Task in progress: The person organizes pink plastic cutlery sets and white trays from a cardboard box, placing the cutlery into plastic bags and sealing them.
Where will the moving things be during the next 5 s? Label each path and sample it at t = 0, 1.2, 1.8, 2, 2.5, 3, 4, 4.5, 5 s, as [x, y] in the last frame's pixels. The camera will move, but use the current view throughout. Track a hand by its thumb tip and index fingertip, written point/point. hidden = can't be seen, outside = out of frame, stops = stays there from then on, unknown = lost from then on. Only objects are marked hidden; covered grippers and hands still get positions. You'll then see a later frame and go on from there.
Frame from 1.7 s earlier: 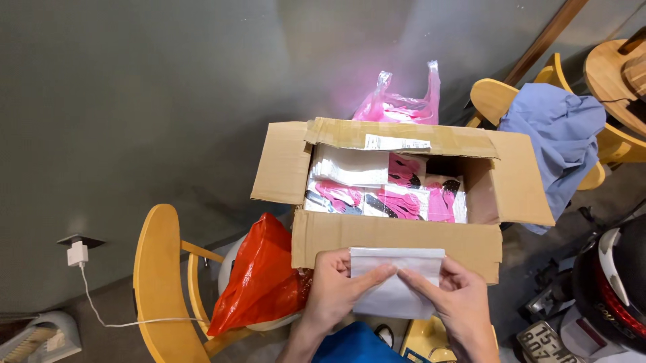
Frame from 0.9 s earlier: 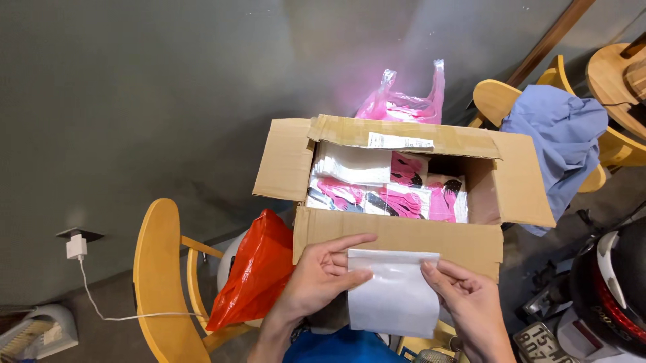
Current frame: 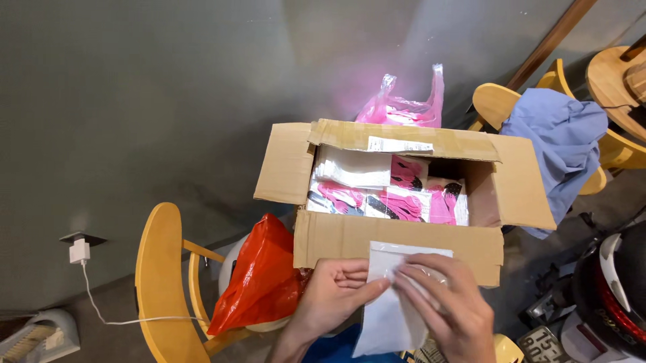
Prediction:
empty clear plastic bag: [396, 298] [391, 288] [386, 291] [386, 287] [410, 258] [395, 277] [376, 276] [381, 244] [354, 213]
left hand: [385, 286]/[390, 263] [383, 281]/[397, 268] [384, 277]/[395, 258] [382, 276]/[396, 266] [369, 259]/[380, 273] [380, 267]/[382, 242] [355, 246]/[360, 263] [287, 229]/[312, 225] [326, 199]/[334, 204]
right hand: [404, 284]/[402, 266] [381, 287]/[384, 274] [394, 275]/[391, 268] [395, 274]/[392, 267] [371, 297]/[372, 277] [422, 262]/[426, 246] [401, 257]/[397, 265] [397, 272]/[389, 254] [385, 241]/[403, 228]

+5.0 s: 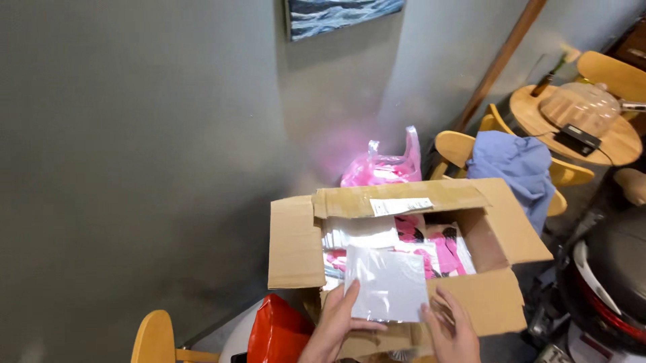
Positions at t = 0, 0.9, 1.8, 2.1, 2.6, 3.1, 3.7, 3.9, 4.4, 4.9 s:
empty clear plastic bag: [386, 285] [376, 237] [368, 243] [368, 238] [360, 233] stops
clear plastic cutlery bag: [419, 257] [419, 257] [407, 264] [428, 254] [434, 251] [428, 302] [428, 315] [428, 319] [435, 317] [436, 314]
white paper tray: hidden hidden [406, 269] [426, 259] [431, 255] [424, 301] [427, 316] [426, 320] [433, 318] [432, 315]
bunch of pink plastic forks: [426, 262] [426, 262] [408, 269] [433, 253] hidden hidden hidden hidden hidden hidden
black plastic knife: [394, 266] [394, 266] [390, 276] [415, 262] hidden hidden hidden hidden hidden hidden
left hand: [357, 277]/[358, 277] [346, 262]/[368, 230] [375, 249]/[357, 219] [372, 242]/[362, 211] [415, 258]/[392, 241] [416, 287]/[399, 268] [429, 305]/[412, 283] [426, 310]/[413, 290] [437, 310]/[422, 288] [436, 309]/[423, 288]
right hand: [421, 308]/[431, 289] [402, 226]/[405, 234] [410, 277]/[411, 261] [441, 260]/[436, 245] [450, 272]/[444, 260] [452, 293]/[450, 269] [457, 288]/[455, 284] [468, 292]/[459, 294] [467, 292]/[463, 285] [474, 294]/[468, 293]

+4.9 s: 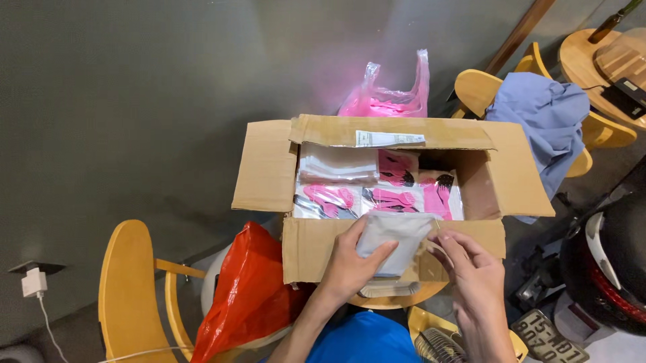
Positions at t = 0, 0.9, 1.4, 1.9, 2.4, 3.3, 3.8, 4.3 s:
clear plastic cutlery bag: [392, 245] [399, 251] [401, 266] [393, 279] [398, 287] [412, 238] [415, 242] [409, 246]
white paper tray: [390, 248] [398, 253] [401, 268] [393, 282] [398, 289] [416, 238] [417, 238] [415, 243]
bunch of pink plastic forks: hidden hidden hidden hidden hidden [381, 233] [391, 240] [394, 246]
black plastic knife: hidden hidden hidden hidden hidden [406, 240] [419, 244] [421, 247]
left hand: [394, 242]/[387, 220] [404, 253]/[399, 235] [410, 253]/[408, 237] [384, 233]/[401, 244] [396, 241]/[421, 256] [364, 221]/[365, 213] [353, 215]/[362, 206] [355, 219]/[367, 221]
right hand: [442, 232]/[436, 232] [458, 244]/[449, 238] [467, 234]/[458, 232] [412, 263]/[409, 242] [419, 264]/[418, 265] [461, 261]/[448, 263] [449, 248]/[441, 246] [449, 251]/[443, 258]

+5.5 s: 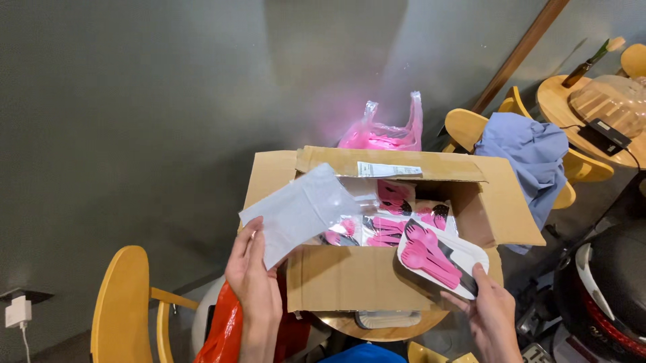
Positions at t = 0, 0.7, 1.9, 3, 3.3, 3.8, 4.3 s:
clear plastic cutlery bag: [298, 214] [331, 244] [325, 248] stops
white paper tray: [446, 259] [461, 274] [377, 264] [214, 362] outside outside outside
bunch of pink plastic forks: [429, 257] [444, 269] [363, 278] outside outside outside outside
black plastic knife: [452, 264] [465, 275] [394, 272] [277, 273] [214, 308] [205, 303] hidden
red plastic bag: [228, 328] [228, 328] [228, 328] [228, 328] outside [203, 356] [227, 340]
left hand: [263, 233]/[264, 220] [320, 280]/[329, 270] [333, 263]/[344, 255] outside outside outside outside
right hand: [477, 263]/[463, 269] [489, 282]/[477, 291] [402, 281]/[402, 265] [317, 261]/[315, 261] [213, 295]/[217, 304] [221, 282]/[207, 296] [231, 321]/[230, 328]

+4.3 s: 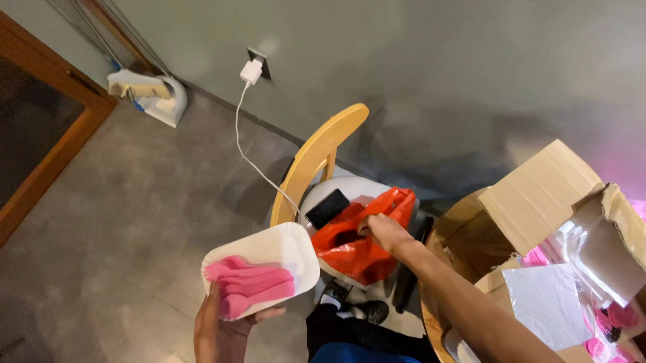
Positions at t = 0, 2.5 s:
white paper tray: [262, 268] outside
red plastic bag: [361, 242] [502, 242]
left hand: [217, 282]/[246, 265] [589, 341]/[558, 306]
right hand: [365, 228]/[358, 231] outside

